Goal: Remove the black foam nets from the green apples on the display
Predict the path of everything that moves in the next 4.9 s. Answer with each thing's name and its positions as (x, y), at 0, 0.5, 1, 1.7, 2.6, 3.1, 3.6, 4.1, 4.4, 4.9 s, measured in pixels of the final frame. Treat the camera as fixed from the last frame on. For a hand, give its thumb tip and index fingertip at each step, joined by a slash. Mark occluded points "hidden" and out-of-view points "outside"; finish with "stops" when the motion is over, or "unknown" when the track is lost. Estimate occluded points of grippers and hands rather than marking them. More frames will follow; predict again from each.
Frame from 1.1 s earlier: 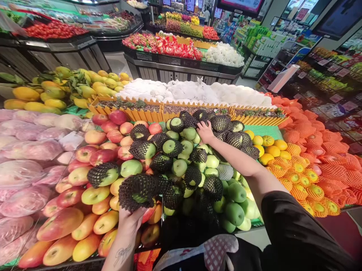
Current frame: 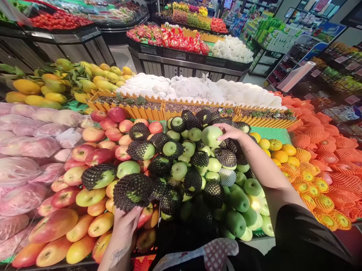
green apple in black foam net: (134, 191) (126, 196) (142, 202) (177, 207) (194, 130) (202, 140) (202, 140) (202, 140) (202, 140) hidden
bare green apple: (212, 136) (226, 139) (236, 178) (240, 180) stops
green apple in black foam net: hidden hidden hidden hidden hidden (191, 124) (178, 199) (179, 205) (183, 194) (211, 125)
left hand: (143, 200)/(130, 188) (139, 205)/(127, 192) (149, 209)/(140, 193) (182, 218)/(174, 189) (196, 142)/(199, 128) (195, 132)/(186, 122) (163, 198)/(177, 166) (180, 204)/(176, 179) (187, 197)/(179, 181) (183, 153)/(194, 144)
right hand: (217, 141)/(209, 132) (227, 136)/(225, 139) (233, 178)/(238, 173) (235, 194)/(238, 176) (213, 130)/(219, 115) (211, 128)/(227, 114) (191, 194)/(192, 178) (201, 209)/(201, 211) (183, 223)/(192, 212) (214, 119)/(213, 119)

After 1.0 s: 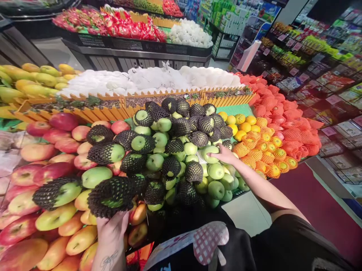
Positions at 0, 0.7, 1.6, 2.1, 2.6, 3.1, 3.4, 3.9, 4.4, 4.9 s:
green apple in black foam net: (112, 196) (154, 191) (160, 119) (168, 126) (168, 126) (168, 126) (168, 126) hidden hidden hidden
green apple in black foam net: hidden hidden hidden (153, 114) (143, 174) (151, 181) (156, 175) (173, 111) (165, 115) (164, 118)
bare green apple: hidden hidden hidden hidden hidden hidden hidden (155, 141) (104, 103) (114, 114)
left hand: (125, 202)/(112, 191) (163, 199)/(150, 178) (167, 131)/(167, 117) (161, 121)/(150, 113) (129, 183)/(146, 156) (154, 187)/(150, 169) (164, 181)/(152, 169) (156, 145)/(166, 134) (119, 108)/(98, 97) (129, 120)/(108, 104)
right hand: (208, 154)/(212, 150) (207, 165)/(207, 150) (180, 115)/(182, 100) (178, 114)/(191, 97) (156, 172)/(157, 159) (174, 184)/(173, 185) (158, 200)/(165, 188) (173, 102)/(174, 104) (162, 123)/(163, 108) (158, 123)/(154, 121)

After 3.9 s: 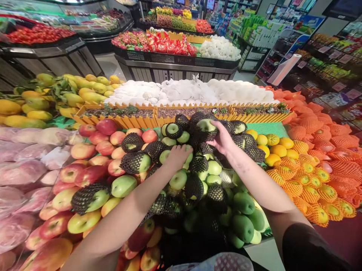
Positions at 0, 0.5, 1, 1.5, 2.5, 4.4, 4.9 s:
green apple in black foam net: (206, 129) (193, 130) (192, 133) (190, 136) stops
bare green apple: (180, 156) (144, 118) (150, 128) (155, 130) (164, 151) (178, 207) (225, 178)
bare green apple: hidden hidden hidden (185, 150) (195, 127) (227, 176) (268, 206)
left hand: (180, 160)/(191, 149) (156, 124)/(140, 112) (162, 134)/(146, 118) (167, 138)/(152, 120) (171, 144)/(169, 148) (184, 212)/(178, 194) (230, 188)/(224, 170)
right hand: (208, 122)/(207, 122) (189, 138)/(193, 123) (185, 137)/(182, 135) (185, 152)/(179, 152) (196, 135)/(195, 121) (226, 188)/(230, 170) (285, 208)/(265, 192)

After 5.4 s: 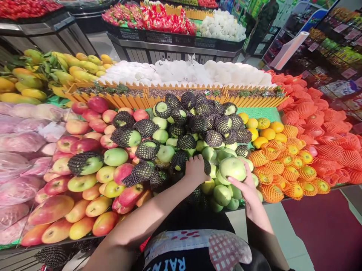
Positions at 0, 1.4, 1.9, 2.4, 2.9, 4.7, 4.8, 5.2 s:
green apple in black foam net: (203, 166) (146, 90) (132, 90) (199, 104) (195, 107) hidden hidden hidden
green apple in black foam net: hidden (212, 109) (232, 90) (234, 97) (212, 106) hidden hidden hidden
green apple in black foam net: (146, 128) (146, 128) (146, 128) (146, 128) (146, 128) (148, 112) (157, 113) (166, 124)
left hand: (208, 177)/(200, 160) (138, 76)/(148, 84) (132, 81)/(137, 86) (205, 116)/(202, 101) (187, 122)/(182, 107) (158, 120)/(146, 108) (162, 122)/(152, 107) (171, 132)/(169, 114)
right hand: (228, 177)/(237, 160) (211, 117)/(195, 111) (234, 84)/(227, 83) (238, 84)/(230, 88) (203, 107)/(205, 102) unknown

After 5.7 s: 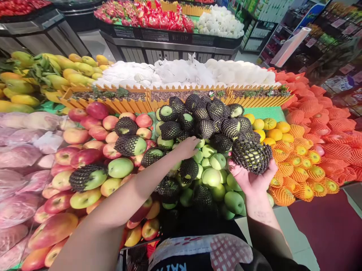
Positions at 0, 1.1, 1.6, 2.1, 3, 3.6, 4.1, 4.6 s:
green apple in black foam net: (251, 155) (301, 193) (270, 203) (274, 199) (281, 187) (254, 154) (234, 130) (238, 127)
bare green apple: hidden (196, 144) (204, 159) (203, 162) stops
green apple in black foam net: (189, 169) (189, 169) (188, 167) (188, 165) (178, 104) stops
left hand: (196, 148)/(200, 143) (192, 149)/(198, 146) (210, 167)/(199, 152) (193, 183)/(194, 160) (189, 108)/(176, 98) (207, 138)/(210, 136) (209, 145)/(210, 134) (213, 146)/(210, 135)
right hand: (266, 155)/(244, 142) (329, 205)/(301, 180) (288, 207)/(264, 190) (292, 205)/(268, 183) (298, 189)/(274, 174) unknown

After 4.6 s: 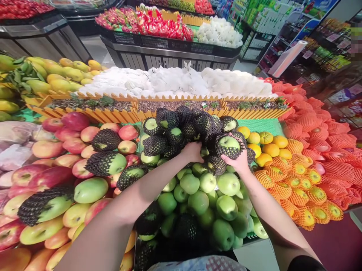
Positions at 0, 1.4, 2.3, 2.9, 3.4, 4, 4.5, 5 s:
green apple in black foam net: (228, 146) (203, 149) hidden hidden hidden hidden hidden hidden
bare green apple: (198, 153) (43, 260) (176, 201) hidden hidden hidden hidden hidden
green apple in black foam net: (132, 177) (132, 177) (132, 177) (160, 153) (210, 133) (224, 124) (221, 130) (221, 130)
green apple half in black foam net: (106, 163) (106, 163) (106, 163) (106, 163) (106, 163) (106, 163) (111, 163) (118, 167)
left hand: (204, 162)/(201, 149) (69, 268)/(35, 243) (171, 217)/(191, 203) (151, 200)/(154, 182) (163, 201)/(171, 179) (133, 188)/(131, 173) (123, 169)/(114, 150) (134, 176)/(102, 155)
right hand: (219, 155)/(227, 140) (200, 161)/(184, 142) (140, 189)/(136, 165) (162, 168)/(158, 143) (205, 144)/(209, 123) (220, 131)/(228, 116) (169, 157)/(167, 154) (137, 161)/(135, 154)

